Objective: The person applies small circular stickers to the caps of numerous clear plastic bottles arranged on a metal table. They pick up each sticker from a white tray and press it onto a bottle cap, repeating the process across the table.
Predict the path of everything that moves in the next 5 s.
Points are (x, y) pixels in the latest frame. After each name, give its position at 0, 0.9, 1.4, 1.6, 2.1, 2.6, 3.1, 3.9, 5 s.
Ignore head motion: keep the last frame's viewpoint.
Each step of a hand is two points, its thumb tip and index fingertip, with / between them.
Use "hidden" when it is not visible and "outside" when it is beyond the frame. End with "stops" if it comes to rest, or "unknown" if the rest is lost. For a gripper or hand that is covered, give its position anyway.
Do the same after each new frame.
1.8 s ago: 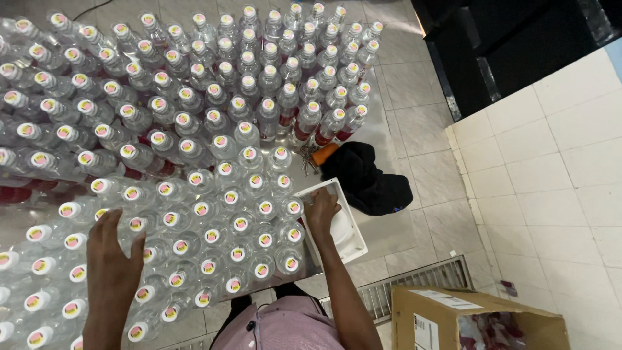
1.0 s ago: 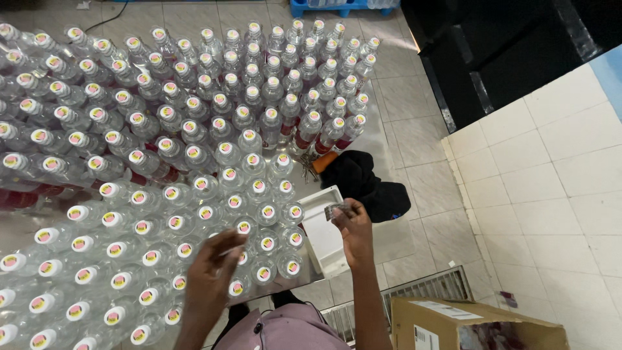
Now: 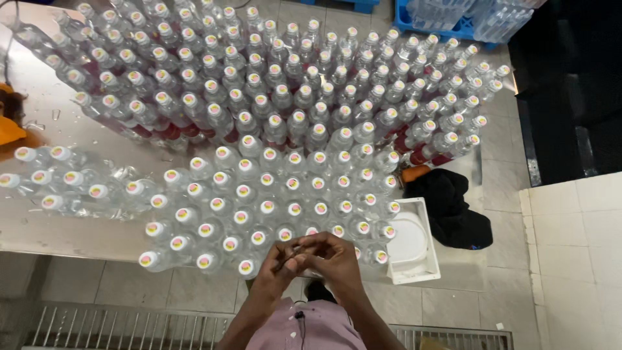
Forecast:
bunch of clear plastic cap seals: (297, 253) (230, 225) (257, 227) hidden hidden hidden hidden (245, 243) (238, 264)
clear plastic cap seal: hidden (268, 187) (267, 205) (270, 205) (269, 206) (267, 204) (271, 204) (266, 207) (266, 207)
left hand: (298, 264)/(293, 267) (230, 218)/(248, 207) (264, 219)/(268, 206) (267, 222)/(268, 207) (268, 224)/(268, 208) (266, 224)/(269, 207) (270, 222)/(272, 208) (252, 250)/(263, 223) (241, 249)/(250, 232)
right hand: (298, 263)/(304, 252) (266, 201)/(266, 189) (270, 218)/(271, 207) (269, 220)/(273, 203) (276, 220)/(269, 205) (259, 226)/(264, 212) (262, 226)/(269, 217) (250, 254)/(254, 237) (262, 239)/(256, 227)

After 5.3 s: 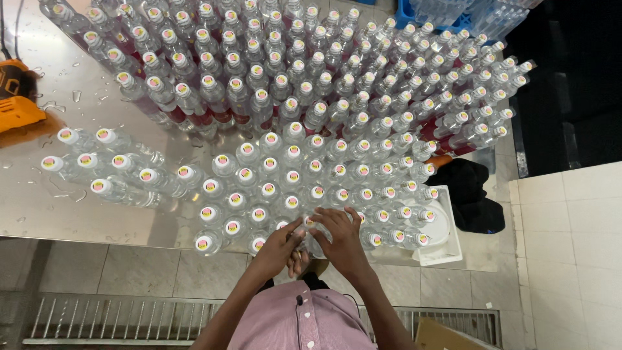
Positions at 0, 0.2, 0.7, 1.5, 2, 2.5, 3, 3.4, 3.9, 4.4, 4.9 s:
bunch of clear plastic cap seals: (295, 249) (296, 251) (277, 237) (281, 243) (277, 250) (271, 249) (284, 270) (286, 265) (269, 268) (280, 266) (282, 263)
clear plastic cap seal: hidden hidden hidden (296, 240) (297, 248) (296, 246) (304, 277) (309, 263) (294, 251) stops
left hand: (304, 237)/(305, 224) (306, 238)/(306, 225) (279, 238)/(289, 232) (295, 243)/(292, 250) (290, 245)/(294, 248) (292, 251)/(288, 243) (306, 273)/(308, 276) (304, 267)/(301, 269) (287, 272)/(288, 260) (296, 269)/(297, 251) (296, 268)/(298, 247)
right hand: (310, 236)/(310, 224) (306, 236)/(311, 223) (312, 235)/(312, 220) (297, 254)/(301, 229) (301, 253)/(305, 232) (308, 254)/(304, 237) (311, 276)/(310, 250) (307, 279)/(317, 259) (305, 255)/(312, 243) (300, 258)/(300, 245) (296, 264)/(294, 243)

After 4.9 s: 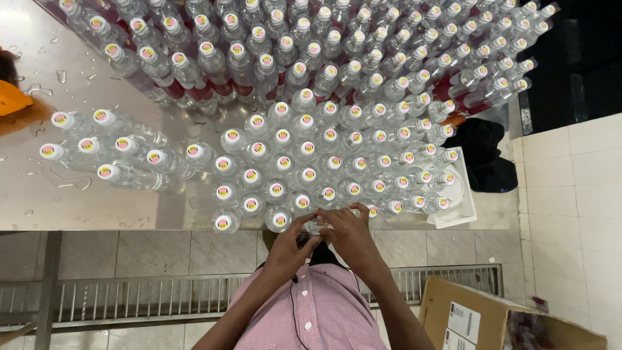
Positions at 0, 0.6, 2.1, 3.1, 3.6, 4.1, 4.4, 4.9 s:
bunch of clear plastic cap seals: (304, 236) (307, 235) (302, 235) (297, 240) (289, 244) (264, 235) (259, 231) (283, 219)
clear plastic cap seal: hidden hidden hidden hidden hidden (301, 207) (307, 183) (304, 184)
left hand: (320, 240)/(319, 220) (323, 235)/(319, 219) (323, 233)/(317, 217) (304, 248)/(306, 230) (306, 252)/(299, 225) (273, 229)/(284, 221) (265, 227)/(276, 218) (293, 217)/(295, 198)
right hand: (318, 236)/(315, 216) (322, 235)/(316, 215) (324, 227)/(319, 215) (323, 238)/(313, 215) (301, 254)/(297, 232) (300, 223)/(305, 204) (309, 195)/(309, 186) (313, 195)/(307, 184)

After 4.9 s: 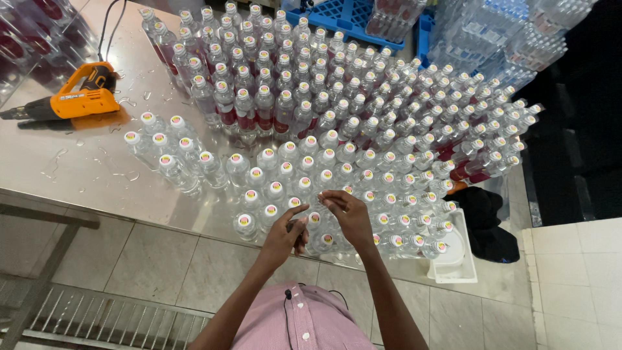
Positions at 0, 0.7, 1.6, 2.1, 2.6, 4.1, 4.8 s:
bunch of clear plastic cap seals: (296, 227) (318, 235) (301, 256) (291, 232) (302, 230) (296, 232) hidden
clear plastic cap seal: (321, 198) (331, 226) (323, 250) (315, 211) (314, 215) hidden hidden
left hand: (306, 224)/(310, 212) (330, 241)/(332, 234) (317, 254)/(317, 252) (305, 234)/(302, 218) (315, 234)/(308, 217) (299, 241)/(300, 240) (296, 237)/(297, 235)
right hand: (326, 209)/(323, 199) (337, 231)/(333, 223) (327, 258)/(330, 243) (315, 219)/(312, 203) (322, 216)/(310, 208) (303, 240)/(302, 225) (312, 230)/(309, 211)

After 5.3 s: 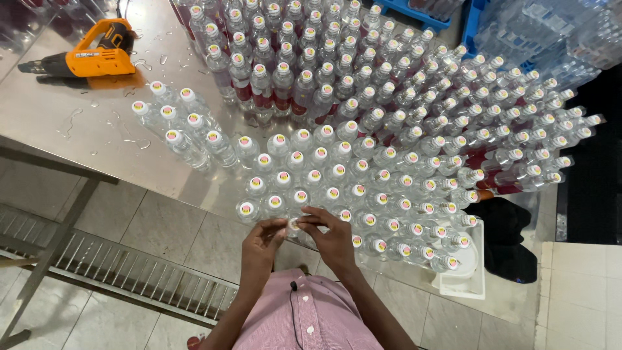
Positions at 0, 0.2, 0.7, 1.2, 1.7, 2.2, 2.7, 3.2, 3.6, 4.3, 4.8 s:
clear plastic cap seal: hidden hidden hidden hidden hidden hidden hidden hidden (467, 227) (463, 219) (490, 223)
left hand: (285, 237)/(284, 228) (286, 238)/(283, 220) (284, 228)/(284, 213) (288, 228)/(291, 219) (294, 237)/(293, 221) (295, 235)/(295, 221) (296, 235)/(293, 219) (292, 237)/(284, 225) (282, 241)/(273, 223) (253, 245)/(245, 226) (233, 221)/(227, 211)
right hand: (300, 229)/(302, 216) (300, 222)/(299, 206) (300, 217)/(297, 203) (300, 223)/(295, 219) (296, 234)/(296, 218) (298, 237)/(293, 213) (518, 261)/(518, 257) (485, 227)/(474, 232) (477, 227)/(471, 224) (476, 214)/(469, 219) (501, 233)/(497, 230)

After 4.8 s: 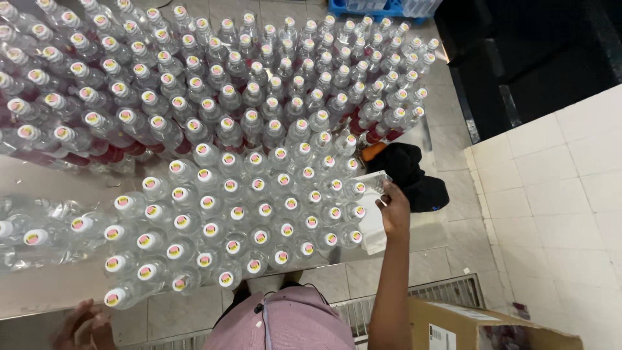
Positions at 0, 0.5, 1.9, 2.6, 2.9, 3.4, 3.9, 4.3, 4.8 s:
clear plastic cap seal: (375, 182) (219, 219) (168, 247) (156, 244) (155, 247) (165, 253) (176, 250) (181, 236) hidden
left hand: (100, 318)/(92, 308) (202, 251)/(198, 229) (192, 293)/(183, 277) (187, 291)/(174, 271) (195, 290)/(174, 275) (182, 297)/(159, 276) (202, 294)/(170, 269) (199, 292)/(185, 274) unknown
right hand: (387, 187)/(384, 186) (231, 234)/(227, 216) (171, 262)/(171, 243) (165, 251)/(158, 242) (163, 251)/(152, 246) (170, 268)/(164, 254) (179, 267)/(170, 252) (196, 257)/(192, 237) (395, 240)/(407, 241)

